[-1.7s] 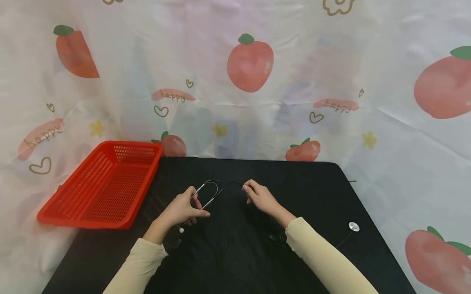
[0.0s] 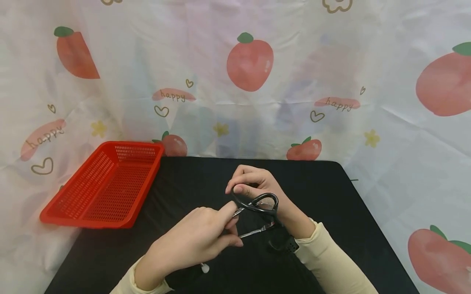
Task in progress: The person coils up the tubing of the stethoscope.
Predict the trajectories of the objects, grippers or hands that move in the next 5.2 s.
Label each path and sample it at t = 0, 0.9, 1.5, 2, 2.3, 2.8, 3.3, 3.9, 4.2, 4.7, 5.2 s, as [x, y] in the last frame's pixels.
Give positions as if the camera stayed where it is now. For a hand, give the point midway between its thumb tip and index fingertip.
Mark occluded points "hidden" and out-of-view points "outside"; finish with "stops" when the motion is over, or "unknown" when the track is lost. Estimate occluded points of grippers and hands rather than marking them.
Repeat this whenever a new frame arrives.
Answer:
black and silver stethoscope: [263, 204] [236, 169] [222, 163] [217, 163] [234, 175] [274, 216] [272, 213] [252, 205] [238, 192] [215, 167] [213, 170]
left hand: [246, 235] [230, 211] [215, 200] [208, 197] [225, 207] [252, 245] [252, 246] [237, 232] [223, 220] [211, 196] [212, 193]
right hand: [241, 190] [239, 203] [261, 209] [282, 213] [271, 223] [266, 193] [260, 192] [261, 199] [265, 205] [272, 218] [277, 224]

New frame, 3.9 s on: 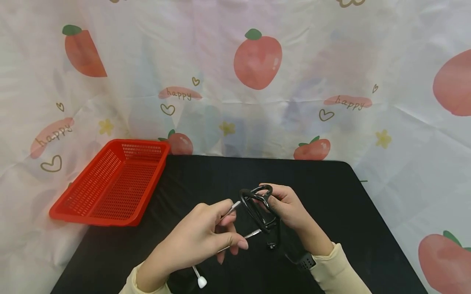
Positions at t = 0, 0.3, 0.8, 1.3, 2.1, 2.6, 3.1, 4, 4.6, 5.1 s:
black and silver stethoscope: [259, 207] [244, 194] [221, 167] [219, 170] [284, 231] [278, 224] [256, 206] [236, 184] [241, 188] [242, 189]
left hand: [243, 235] [229, 222] [216, 197] [217, 194] [266, 254] [262, 249] [245, 228] [234, 207] [241, 211] [244, 207]
right hand: [268, 201] [272, 207] [279, 220] [284, 227] [278, 195] [278, 196] [279, 204] [274, 243] [274, 213] [275, 192]

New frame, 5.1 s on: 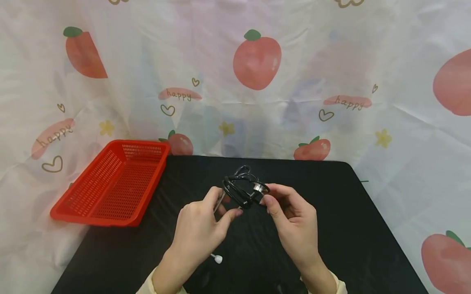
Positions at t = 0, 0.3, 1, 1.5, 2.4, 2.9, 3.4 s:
black and silver stethoscope: [240, 189] [241, 189] [239, 189] [240, 193] [241, 191] [239, 192] [230, 209]
left hand: [242, 207] [242, 207] [243, 206] [244, 207] [242, 204] [239, 207] [235, 217]
right hand: [273, 192] [272, 192] [259, 197] [260, 199] [265, 202] [272, 199] [277, 200]

